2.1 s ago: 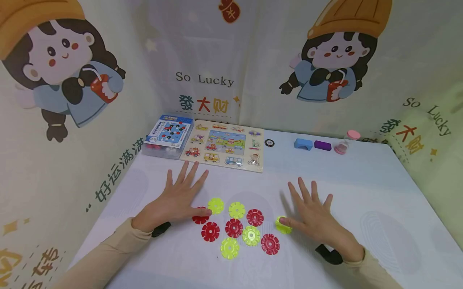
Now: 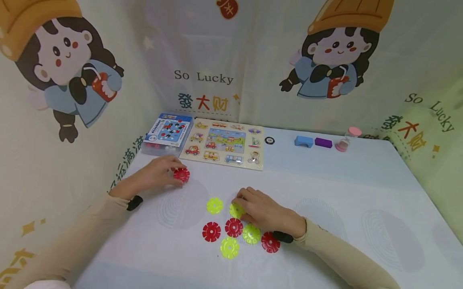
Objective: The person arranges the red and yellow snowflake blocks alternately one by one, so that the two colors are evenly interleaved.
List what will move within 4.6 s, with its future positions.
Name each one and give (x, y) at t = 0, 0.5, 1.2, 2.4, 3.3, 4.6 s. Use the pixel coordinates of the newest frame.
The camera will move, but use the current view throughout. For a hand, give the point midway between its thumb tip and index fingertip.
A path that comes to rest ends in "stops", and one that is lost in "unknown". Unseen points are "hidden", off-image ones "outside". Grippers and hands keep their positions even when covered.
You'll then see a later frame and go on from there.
red snowflake disc: (186, 185) (179, 169) stops
yellow snowflake disc: (236, 210) (234, 209) (197, 170) stops
red snowflake disc: (211, 232) (211, 232) (211, 232) (211, 232) (211, 234) (211, 173)
right hand: (235, 217) (234, 215) (197, 175) (204, 225) (209, 240) (206, 179)

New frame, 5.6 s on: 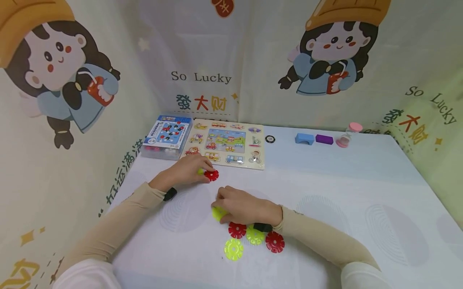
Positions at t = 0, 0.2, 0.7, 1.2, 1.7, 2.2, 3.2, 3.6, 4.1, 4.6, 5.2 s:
yellow snowflake disc: (218, 213) (220, 213) (221, 216) (229, 175) stops
red snowflake disc: (237, 229) (237, 229) (237, 229) (237, 229) (237, 229) (237, 228) (236, 228) (237, 226) (243, 177) stops
left hand: (211, 178) (211, 178) (211, 178) (211, 178) (211, 178) (225, 179) (227, 180) (227, 180) (227, 180) (227, 181) (242, 181)
right hand: (215, 219) (218, 220) (219, 224) (224, 179) (222, 181) (232, 234) (233, 234) (234, 231) (239, 181) (237, 183) (227, 259)

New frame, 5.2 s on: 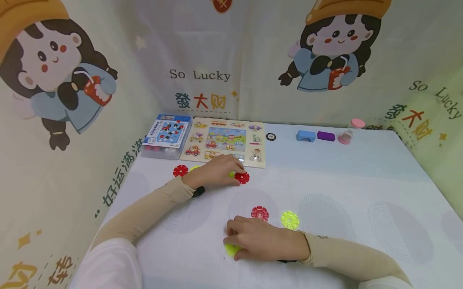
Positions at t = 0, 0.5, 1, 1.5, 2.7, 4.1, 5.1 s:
yellow snowflake disc: (233, 249) (233, 249) (236, 251) (258, 184) (260, 180) stops
red snowflake disc: (260, 214) (260, 214) (260, 214) (260, 214) (261, 217) (273, 180) (274, 182)
left hand: (243, 180) (243, 181) (243, 181) (243, 181) (259, 184) (260, 185) (274, 185)
right hand: (228, 259) (231, 257) (232, 259) (252, 190) (256, 225) (270, 184) (252, 246)

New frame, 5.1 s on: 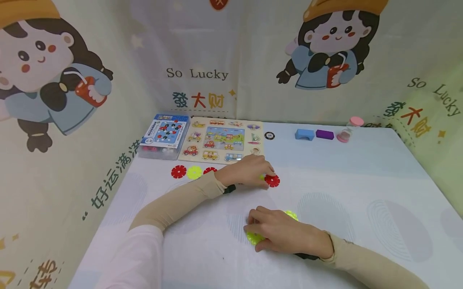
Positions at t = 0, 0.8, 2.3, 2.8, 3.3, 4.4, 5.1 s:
yellow snowflake disc: (255, 235) (255, 239) (288, 183) stops
red snowflake disc: hidden hidden (276, 241) (274, 243) (274, 249) (303, 183) (303, 185)
left hand: (272, 184) (272, 185) (283, 184) (290, 187) stops
right hand: (251, 246) (254, 245) (275, 244) (274, 250) (274, 258) (303, 186) (294, 211)

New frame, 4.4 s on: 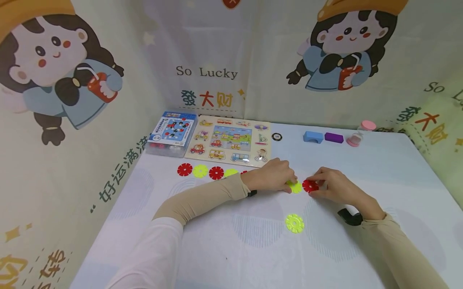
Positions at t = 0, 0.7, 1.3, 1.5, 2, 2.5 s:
yellow snowflake disc: (294, 223) (294, 223) (296, 228) (297, 231) (316, 207) (328, 190)
left hand: (296, 190) (298, 190) (311, 195) stops
right hand: (310, 189) (300, 215) (295, 234) (295, 236) (315, 213) (327, 193)

